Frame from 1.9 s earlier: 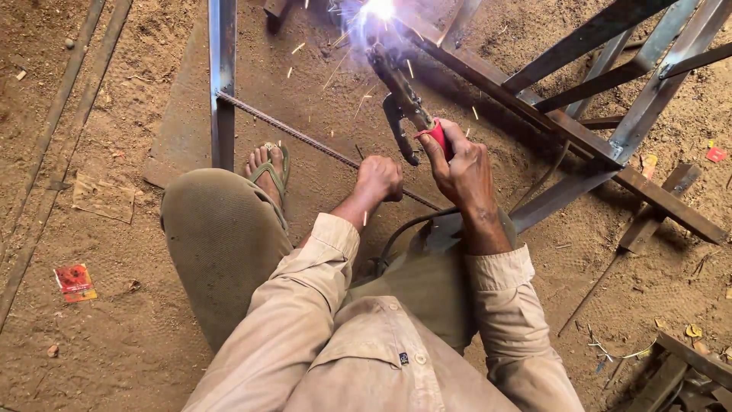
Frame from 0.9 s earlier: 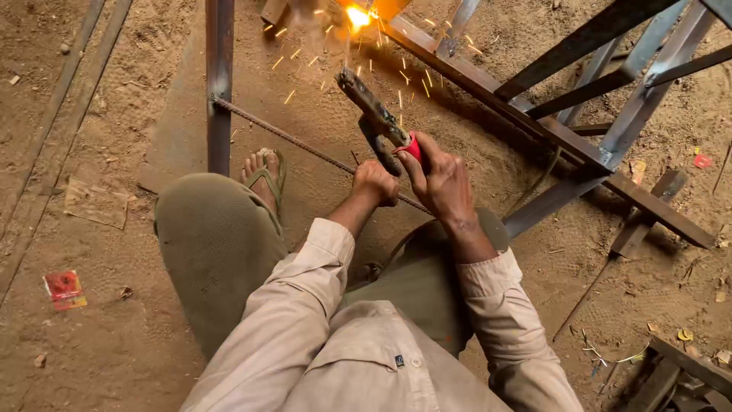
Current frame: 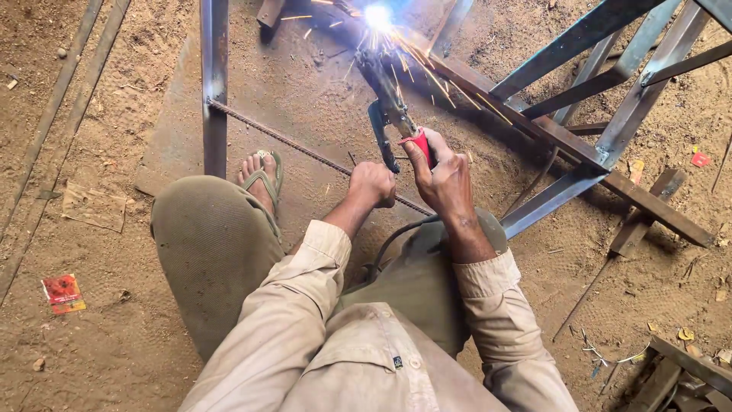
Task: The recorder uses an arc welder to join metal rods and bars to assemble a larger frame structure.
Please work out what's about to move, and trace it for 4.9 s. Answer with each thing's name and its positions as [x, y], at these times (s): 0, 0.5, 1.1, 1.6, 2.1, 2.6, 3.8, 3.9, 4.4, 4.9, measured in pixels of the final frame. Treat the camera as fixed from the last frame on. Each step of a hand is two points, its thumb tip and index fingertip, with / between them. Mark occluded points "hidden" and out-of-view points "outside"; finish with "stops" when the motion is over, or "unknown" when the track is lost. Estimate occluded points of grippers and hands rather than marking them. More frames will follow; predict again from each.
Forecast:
welding electrode holder with red handle and blue lever: [392, 109] [393, 110] [396, 107] [399, 109] [400, 107] [382, 122] [370, 117] [382, 128] [457, 188] [421, 148]
left hand: [387, 187]/[383, 189] [384, 188]/[381, 188] [388, 192]/[379, 192] [386, 183]/[379, 187] [389, 169]/[378, 185] [385, 181]/[384, 177] [395, 174]/[398, 147] [391, 174]/[395, 150] [383, 169]/[374, 176] [384, 128]/[374, 116]
right hand: [409, 144]/[421, 128] [408, 144]/[417, 131] [412, 142]/[422, 129] [413, 143]/[423, 129] [414, 141]/[423, 129] [401, 162]/[414, 135] [401, 146]/[413, 117] [408, 160]/[429, 132] [450, 198]/[463, 181] [384, 142]/[396, 156]

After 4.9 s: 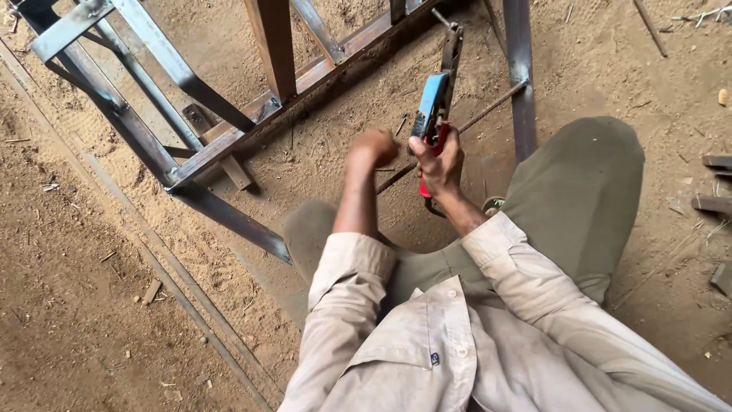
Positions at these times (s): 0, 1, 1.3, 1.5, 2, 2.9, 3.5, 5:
welding electrode holder with red handle and blue lever: [436, 109] [428, 106] [431, 104] [429, 105] [430, 102] [426, 103] [425, 102] [420, 102]
left hand: [393, 131]/[378, 135] [375, 107]/[380, 101] [377, 108]/[381, 102] [378, 108]/[381, 102] [377, 109]/[380, 101] [379, 106]/[380, 99] [378, 107]/[377, 102] [377, 109]/[377, 104]

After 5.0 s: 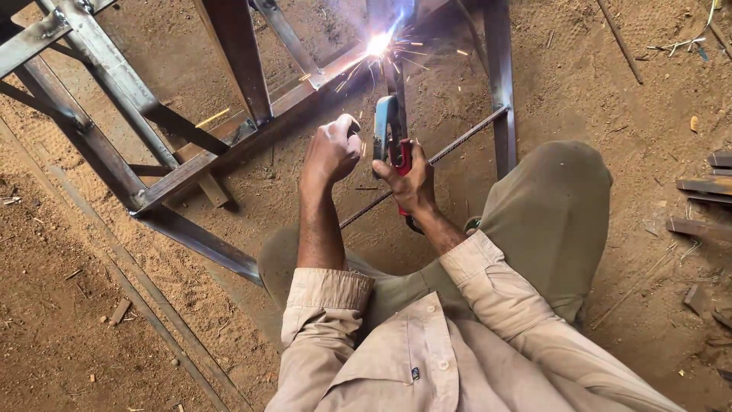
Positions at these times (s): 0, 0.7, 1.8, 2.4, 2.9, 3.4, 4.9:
welding electrode holder with red handle and blue lever: [393, 132] [394, 130] [400, 125] [392, 136] [391, 132] [405, 117] [591, 57]
right hand: [378, 163]/[395, 151] [377, 164]/[394, 149] [389, 159]/[398, 149] [374, 162]/[386, 147] [378, 160]/[388, 143] [387, 151]/[403, 139] [578, 77]/[564, 45]

